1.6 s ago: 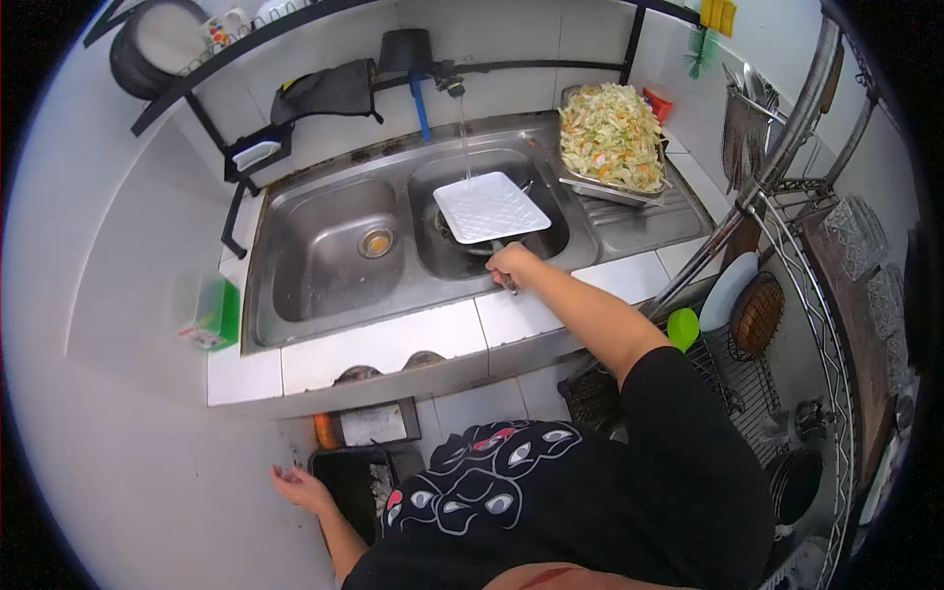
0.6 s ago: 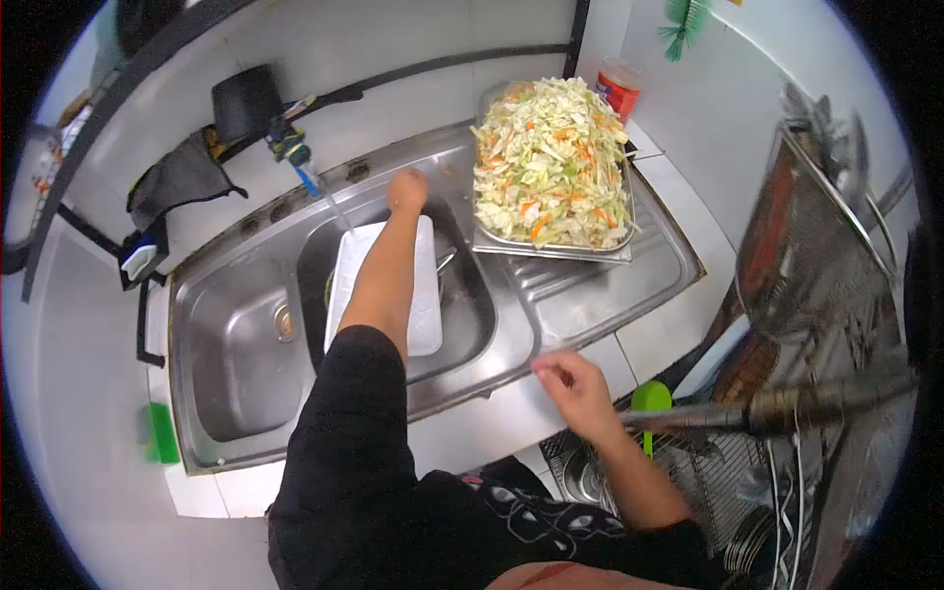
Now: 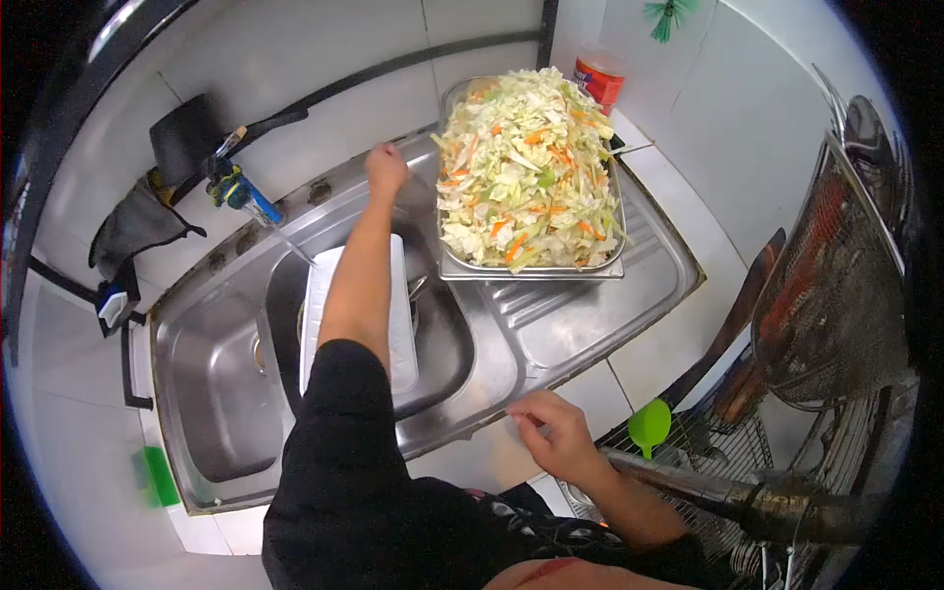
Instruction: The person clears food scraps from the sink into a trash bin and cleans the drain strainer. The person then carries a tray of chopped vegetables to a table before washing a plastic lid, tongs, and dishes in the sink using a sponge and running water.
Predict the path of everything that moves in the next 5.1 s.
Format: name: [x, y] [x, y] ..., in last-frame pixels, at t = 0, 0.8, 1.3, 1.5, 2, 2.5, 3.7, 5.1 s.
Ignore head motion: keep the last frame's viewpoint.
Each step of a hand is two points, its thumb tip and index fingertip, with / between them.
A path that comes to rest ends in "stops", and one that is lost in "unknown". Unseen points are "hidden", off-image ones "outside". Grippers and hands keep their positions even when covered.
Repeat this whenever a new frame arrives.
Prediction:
metal tray of chopped vegetables: [528, 174] [528, 174] [529, 175] [529, 176] [526, 186] [524, 196] [513, 171] [586, 186]
left hand: [397, 145]/[395, 150] [443, 148]/[424, 133] [446, 243]/[456, 246] [429, 205]/[459, 211] [434, 190]/[457, 189] [432, 213]/[450, 205] [410, 196]/[427, 188] [536, 159]/[570, 174]
right hand: [522, 418]/[516, 410] [533, 354]/[543, 331] [554, 253]/[551, 257] [556, 257]/[551, 261] [559, 259]/[561, 253] [573, 256]/[569, 252] [576, 252]/[578, 243] [492, 326]/[527, 340]

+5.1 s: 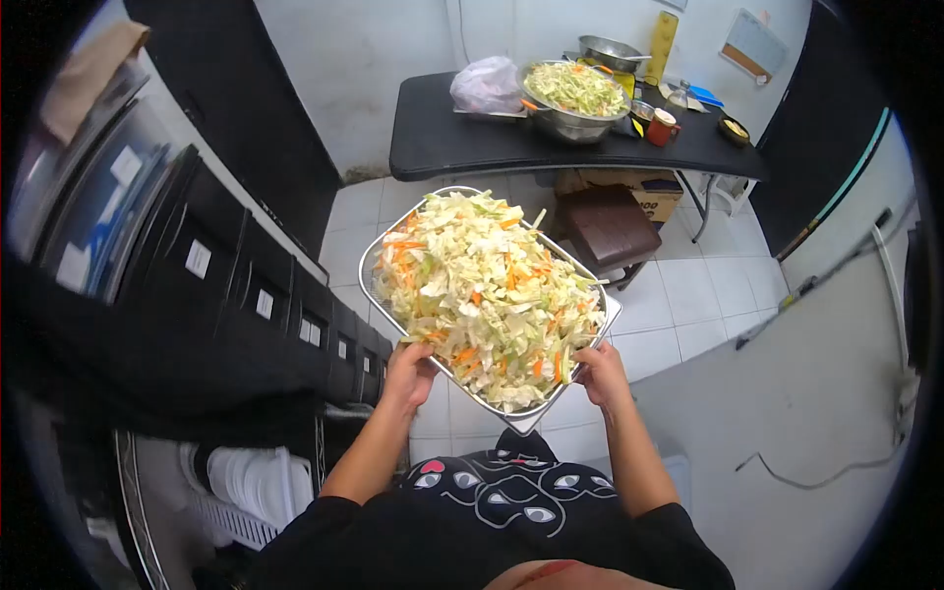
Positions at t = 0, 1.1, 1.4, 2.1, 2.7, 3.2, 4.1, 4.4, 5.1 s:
metal tray of chopped vegetables: [487, 302] [474, 282] [463, 279] [490, 288] [490, 288] [490, 288] [490, 288] [490, 288] hidden
left hand: [428, 349]/[429, 325] [426, 343]/[423, 316] [414, 339]/[418, 318] [404, 379]/[396, 374] [429, 273]/[426, 258] [556, 527]/[525, 486] outside outside unknown
right hand: [576, 354]/[572, 338] [568, 343]/[567, 329] [568, 340]/[566, 332] [615, 360]/[607, 363] [615, 408]/[611, 410] [544, 514]/[522, 501] [517, 254]/[501, 230] outside unknown

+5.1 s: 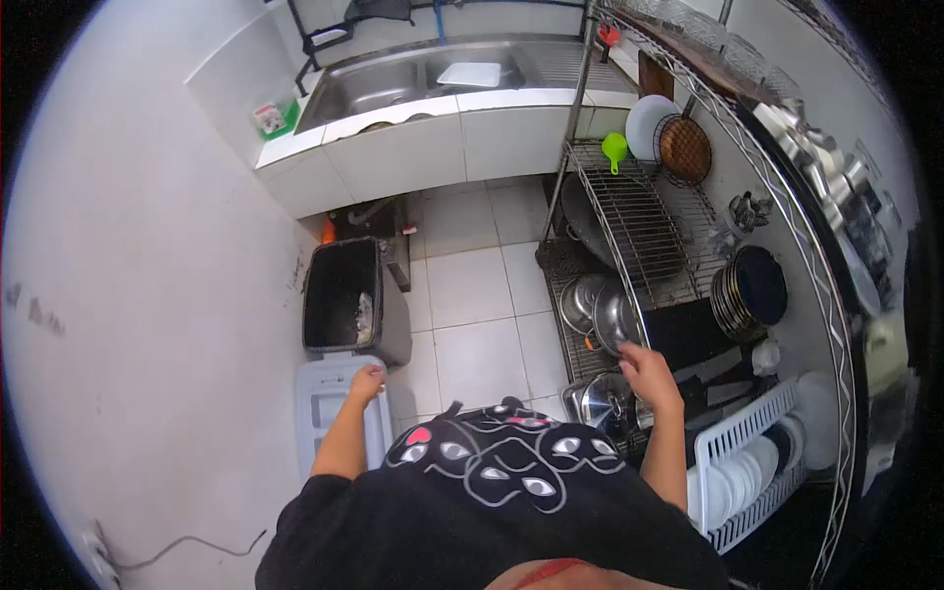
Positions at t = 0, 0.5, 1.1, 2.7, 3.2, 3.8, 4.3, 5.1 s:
white plastic lid: [469, 74] [469, 74] [469, 74] [469, 74] [488, 67] [490, 65] [489, 64] [434, 79]
clear tub of green dish soap: [274, 115] [274, 115] [285, 111] [582, 65] [597, 52] stops
yellow and green sponge: hidden hidden hidden hidden hidden [588, 42] [569, 4] [432, 62]
left hand: [381, 376]/[381, 370] [278, 185]/[270, 176] [282, 106]/[272, 101] [463, 71]/[463, 80] [456, 61]/[456, 62] [465, 57]/[467, 63] [479, 64]/[485, 72] [397, 78]/[389, 77]
right hand: [625, 367]/[624, 350] [549, 200]/[544, 189] [536, 139]/[535, 131] [580, 52]/[582, 52] [584, 46]/[587, 45] [596, 44]/[594, 38] [573, 5]/outside [424, 71]/[418, 62]

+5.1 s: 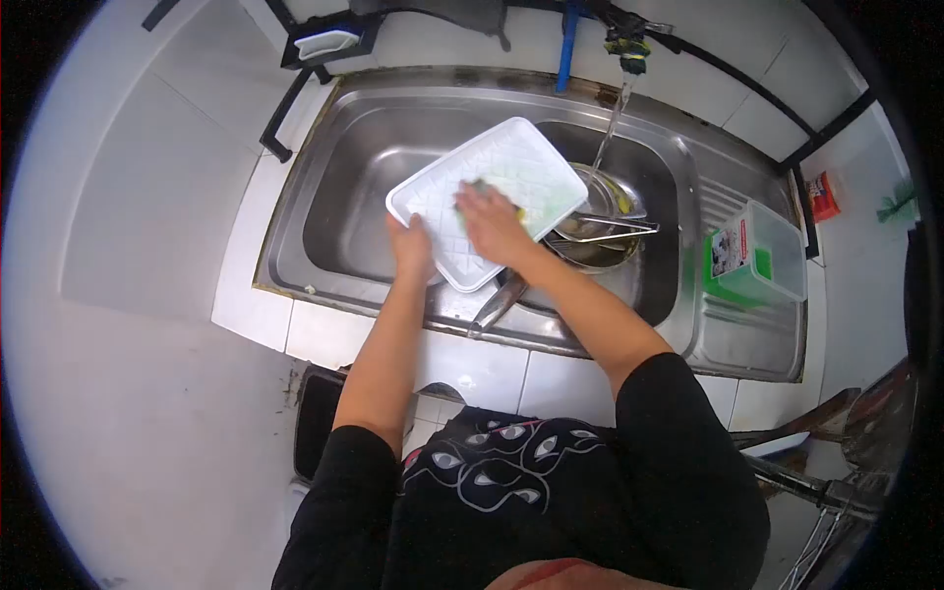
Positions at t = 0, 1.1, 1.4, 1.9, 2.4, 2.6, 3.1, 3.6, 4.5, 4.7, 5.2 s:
white plastic lid: [487, 202] [491, 204] [485, 197] [487, 194] [499, 169] [511, 163] [575, 196] [525, 228] [555, 203] [566, 191] [640, 150]
yellow and green sponge: [490, 204] [437, 208] [520, 159] [522, 172] [488, 227] [560, 210] [589, 101] [557, 183] [728, 207] stops
left hand: [418, 221]/[404, 206] [410, 213]/[406, 203] [418, 215]/[407, 201] [423, 213]/[413, 199] [415, 169]/[444, 170] [434, 155]/[445, 149] [537, 216]/[541, 204] [465, 200]/[505, 192] [481, 184]/[512, 181] [490, 174]/[521, 171] [566, 153]/[574, 169]
right hand: [471, 222]/[462, 195] [446, 228]/[431, 202] [510, 179]/[512, 149] [516, 193]/[519, 159] [489, 257]/[472, 213] [546, 234]/[533, 198] [562, 90]/[572, 84] [547, 191]/[545, 171] [698, 174]/[709, 162] [663, 179]/[662, 180] [742, 144]/[736, 147]

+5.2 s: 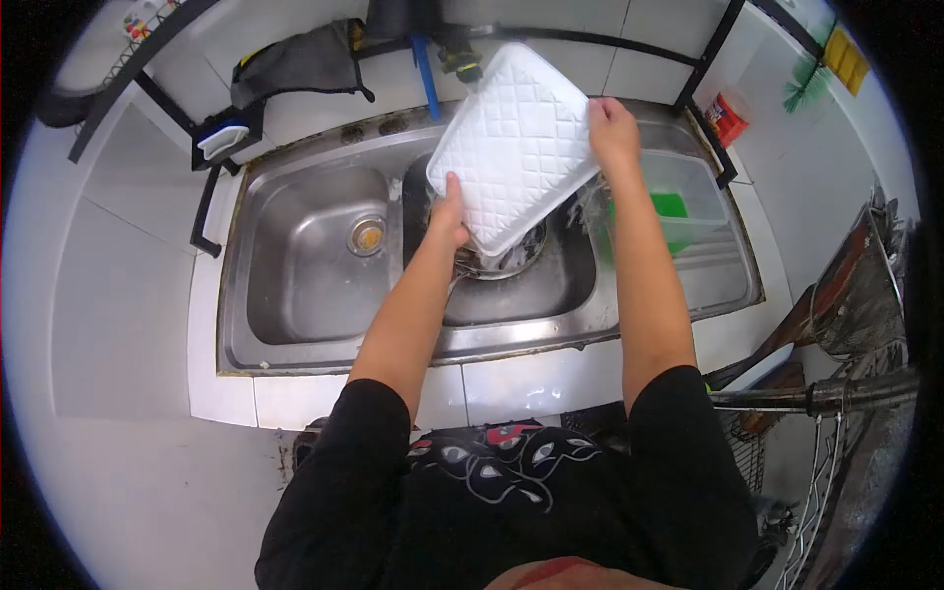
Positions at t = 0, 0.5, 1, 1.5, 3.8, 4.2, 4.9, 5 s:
white plastic lid: [515, 147] [479, 185] [524, 205] [468, 173] hidden hidden hidden hidden
left hand: [447, 176]/[462, 187] [363, 166]/[389, 150] [436, 211]/[441, 210] [384, 176]/[385, 172] unknown
right hand: [595, 103]/[595, 109] [591, 187]/[573, 188] [609, 188]/[616, 153] [550, 211]/[544, 209] unknown

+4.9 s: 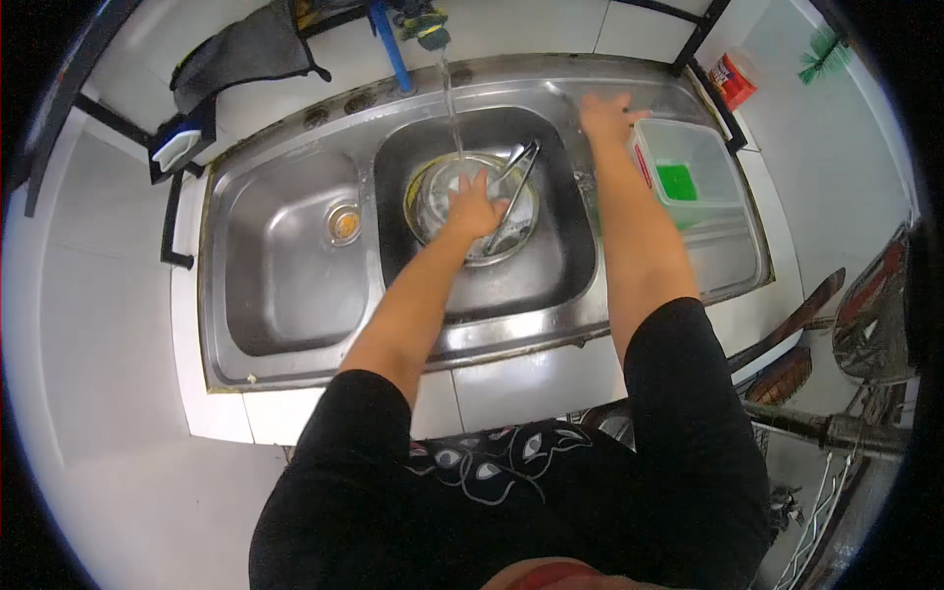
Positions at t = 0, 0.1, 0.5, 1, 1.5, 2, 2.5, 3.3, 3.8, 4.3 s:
yellow and green sponge: [617, 122] [619, 120] [597, 67] [629, 75] [660, 85] [691, 97] [460, 183] [505, 128] [430, 224] [448, 281]
metal tongs: [512, 189] [512, 189] [493, 168] [457, 216] [462, 229] [467, 228] [485, 251] [470, 214] [438, 217] [417, 204]
left hand: [496, 207]/[483, 175] [506, 211]/[484, 175] [497, 205]/[482, 176] [447, 202]/[439, 188] [445, 252]/[445, 225] [461, 229]/[463, 236] [468, 223]/[483, 222] [473, 252]/[474, 245] [437, 277]/[445, 245] [424, 251]/[433, 233]
right hand: [583, 99]/[618, 100] [584, 114]/[616, 109] [610, 89]/[617, 67] [661, 210]/[661, 207] [661, 183]/[669, 172] [681, 91]/[691, 86] [460, 198]/[461, 168] [511, 124]/[500, 129] [457, 221]/[454, 212] [434, 260]/[430, 254]

